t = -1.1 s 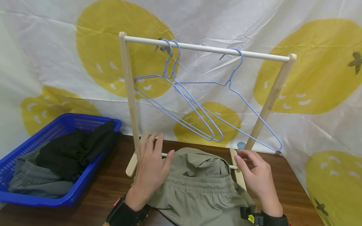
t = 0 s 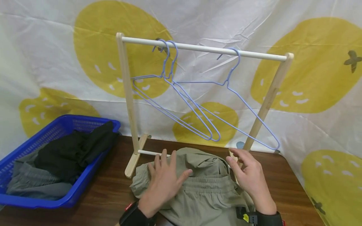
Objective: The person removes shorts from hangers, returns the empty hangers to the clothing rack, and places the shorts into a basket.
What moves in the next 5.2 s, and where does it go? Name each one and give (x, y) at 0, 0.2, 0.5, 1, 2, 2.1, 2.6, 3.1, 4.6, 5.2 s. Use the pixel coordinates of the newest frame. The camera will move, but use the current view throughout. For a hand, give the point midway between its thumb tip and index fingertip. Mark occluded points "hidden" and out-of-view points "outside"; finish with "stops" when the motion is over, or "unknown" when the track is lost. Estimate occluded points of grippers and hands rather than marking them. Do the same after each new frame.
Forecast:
khaki green shorts: (193, 187) (193, 187) (193, 187) (193, 187) (193, 187) (193, 187) (193, 187) (188, 187) (180, 183) (170, 179)
left hand: (179, 156) (181, 158) (180, 159) (185, 166) (196, 180) (196, 181) (193, 183) (185, 183) (172, 158) (169, 159)

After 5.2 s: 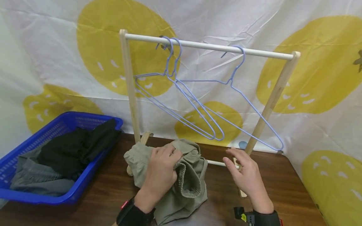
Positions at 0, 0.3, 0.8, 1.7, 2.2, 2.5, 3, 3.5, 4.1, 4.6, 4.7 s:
khaki green shorts: (173, 178) (180, 186) (181, 187) (181, 187) (179, 185) (177, 182) (170, 175) (160, 165) (143, 143) (132, 132) hidden
left hand: (171, 157) (182, 169) (192, 193) (190, 197) (183, 187) (181, 183) (169, 169) (157, 157) (132, 144) (117, 136) unknown
right hand: (219, 152) (220, 152) (220, 152) (216, 153) (206, 156) (206, 156) (206, 154) stops

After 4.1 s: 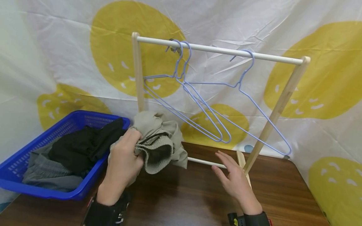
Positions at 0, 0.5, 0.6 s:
khaki green shorts: (151, 143) (141, 132) hidden
left hand: (140, 144) (126, 135) unknown

